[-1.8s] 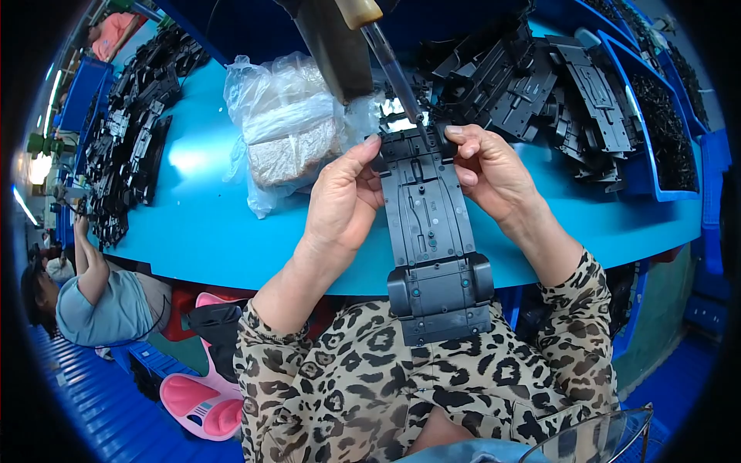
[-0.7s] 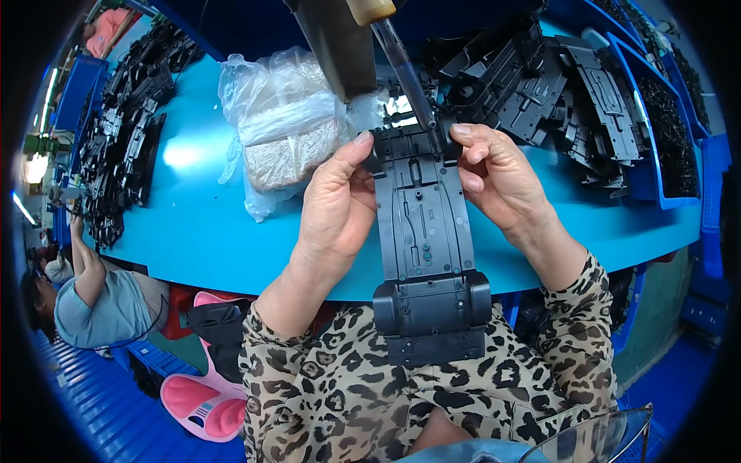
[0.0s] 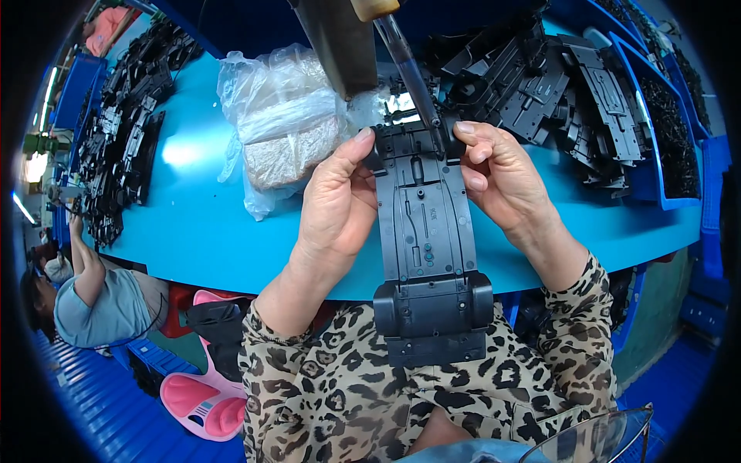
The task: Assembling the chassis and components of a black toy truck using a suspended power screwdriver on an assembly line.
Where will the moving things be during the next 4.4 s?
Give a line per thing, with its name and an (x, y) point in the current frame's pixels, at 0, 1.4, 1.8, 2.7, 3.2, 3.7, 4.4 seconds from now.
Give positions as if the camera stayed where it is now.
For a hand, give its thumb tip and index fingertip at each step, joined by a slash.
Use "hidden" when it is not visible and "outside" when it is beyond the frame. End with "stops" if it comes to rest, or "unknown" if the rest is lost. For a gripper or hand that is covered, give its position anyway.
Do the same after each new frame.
black toy truck chassis: (426, 234) (436, 236) (435, 230) (482, 224) (488, 222) stops
left hand: (362, 136)/(378, 132) (359, 137)/(382, 138) (354, 134)/(374, 135) (397, 131)/(422, 136) (398, 125)/(426, 130) stops
right hand: (468, 124)/(474, 145) (470, 121)/(490, 150) (464, 123)/(476, 145) (499, 115)/(507, 130) (503, 109)/(507, 118) (504, 110)/(508, 118) (506, 109)/(515, 120)

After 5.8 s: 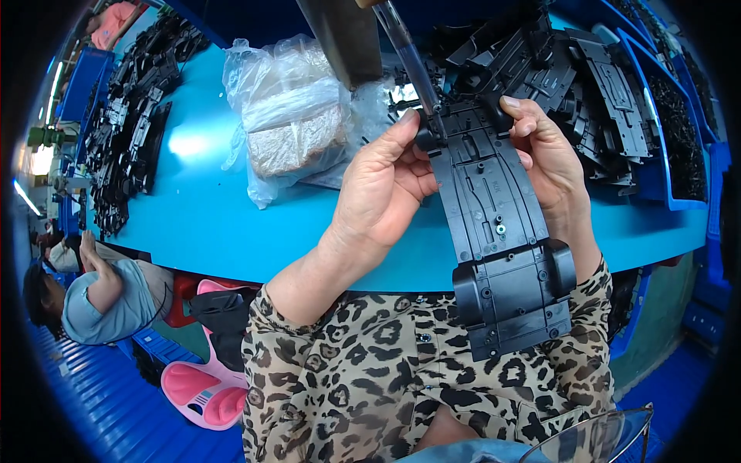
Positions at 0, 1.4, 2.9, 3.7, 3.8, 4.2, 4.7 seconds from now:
black toy truck chassis: (494, 215) (487, 216) (429, 244) (169, 154) (166, 145) stops
left hand: (400, 114)/(431, 118) (399, 119)/(431, 122) (369, 180)/(388, 183) (160, 194)/(169, 182) (167, 180)/(179, 167) (191, 187)/(200, 171) (268, 191)/(284, 173)
right hand: (512, 99)/(518, 110) (512, 100)/(524, 117) (457, 156)/(460, 164) (460, 145)/(439, 154) (464, 151)/(443, 159) (463, 169)/(464, 157) (557, 96)/(577, 66)

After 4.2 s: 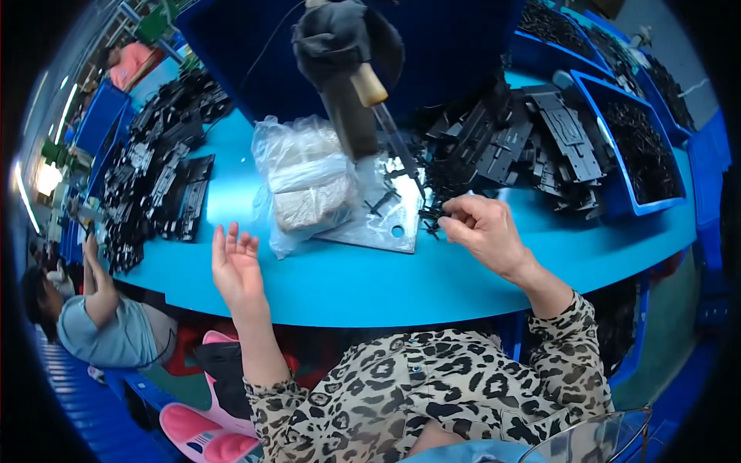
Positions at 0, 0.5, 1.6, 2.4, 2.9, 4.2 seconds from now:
black toy truck chassis: (567, 133) (567, 133) (404, 275) (405, 277) (411, 281) (419, 285)
small black plastic axle piece: hidden hidden hidden (460, 212) (469, 198) (455, 220)
left hand: (218, 237)/(226, 224) (294, 243)/(306, 229) (398, 262)/(397, 228) (399, 254)/(386, 230) (411, 258)/(392, 232) (420, 261)/(394, 231)
right hand: (449, 221)/(450, 212) (520, 150)/(532, 121) (458, 256)/(454, 221) (466, 216)/(465, 204) (470, 207)/(466, 199) (472, 223)/(467, 196)

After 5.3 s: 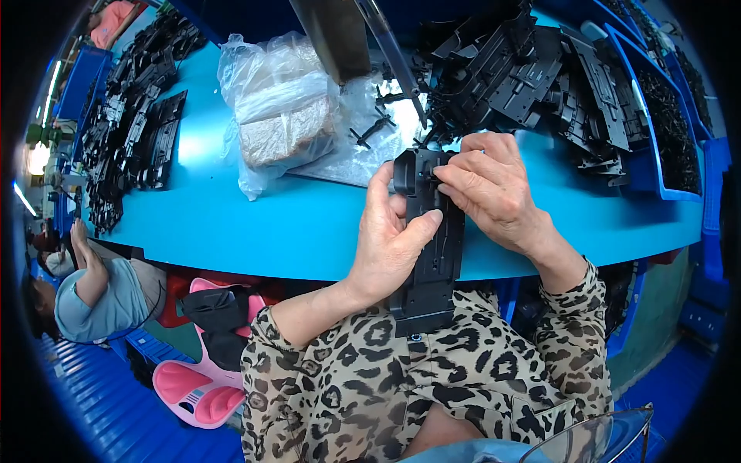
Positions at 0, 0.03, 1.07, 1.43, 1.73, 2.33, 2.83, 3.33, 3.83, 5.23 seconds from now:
black toy truck chassis: (432, 245) (431, 246) (435, 250) (424, 244) (419, 243) (418, 245) (421, 244) (418, 247) (416, 246) (435, 243)
small black plastic axle piece: (431, 176) (430, 176) (435, 181) (426, 175) (424, 177) (422, 179) (423, 174) (419, 182) (414, 180) hidden
left hand: (437, 214)/(400, 164) (437, 214)/(400, 163) (436, 209)/(414, 171) (405, 192)/(392, 168) (398, 194)/(387, 167) (401, 199)/(386, 168) (406, 195)/(395, 164) (403, 196)/(401, 170) (399, 194)/(401, 173) (408, 193)/(387, 148)
right hand: (452, 188)/(451, 173) (452, 188)/(452, 172) (449, 199)/(444, 169) (473, 183)/(468, 152) (457, 194)/(453, 166) (453, 199)/(449, 165) (454, 194)/(448, 165) (449, 196)/(442, 171) (445, 196)/(440, 173) (439, 189)/(435, 166)

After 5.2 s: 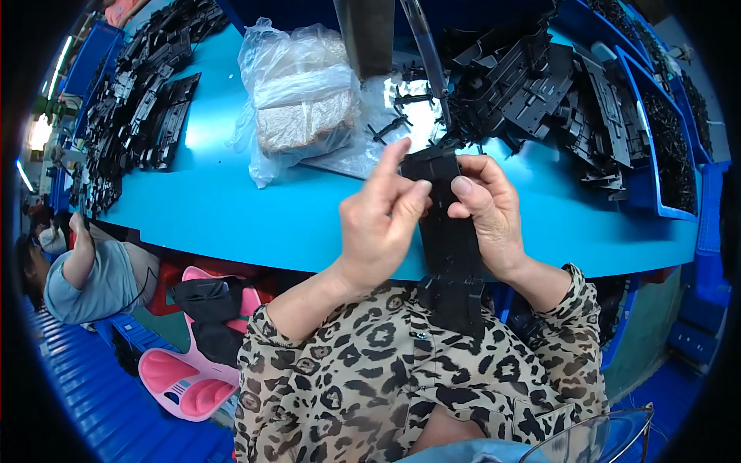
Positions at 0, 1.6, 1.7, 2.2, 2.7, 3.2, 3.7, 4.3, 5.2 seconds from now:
black toy truck chassis: (448, 241) (458, 235) (459, 235) (457, 236) (457, 232) (459, 232) (460, 233) (462, 234) (456, 236)
left hand: (425, 190)/(408, 145) (405, 154)/(423, 161) (405, 155)/(423, 161) (397, 154)/(419, 161) (393, 151)/(418, 157) (394, 152)/(415, 159) (394, 155)/(412, 163) (399, 159)/(415, 167) (397, 158)/(415, 161)
right hand: (457, 188)/(451, 167) (481, 146)/(472, 151) (482, 147)/(473, 151) (478, 145)/(472, 154) (479, 141)/(465, 148) (479, 140)/(464, 145) (478, 144)/(457, 146) (476, 145)/(456, 143) (486, 145)/(460, 147)

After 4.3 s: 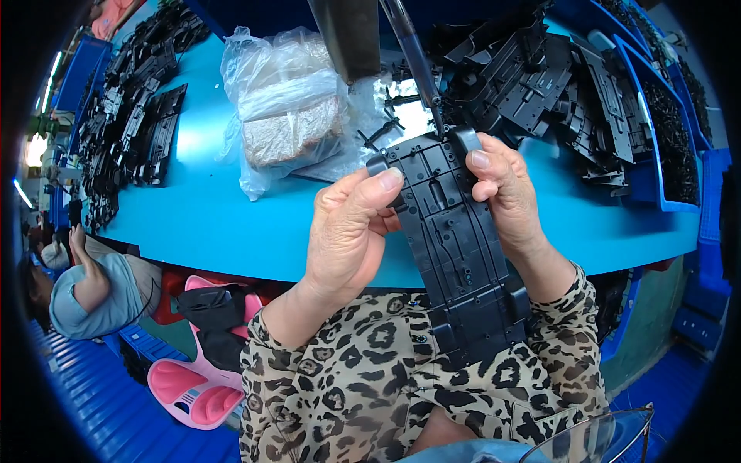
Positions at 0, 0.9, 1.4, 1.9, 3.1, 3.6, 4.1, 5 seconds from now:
black toy truck chassis: (456, 245) (450, 248) (435, 252) (420, 237) (413, 214) stops
left hand: (388, 172)/(405, 178) (385, 171)/(404, 173) (375, 156)/(390, 174) (374, 136)/(393, 139) (373, 109)/(382, 107) (375, 107)/(382, 108) unknown
right hand: (470, 151)/(448, 149) (480, 150)/(453, 152) (478, 153)/(456, 164) (463, 144)/(465, 161) (469, 113)/(481, 135) stops

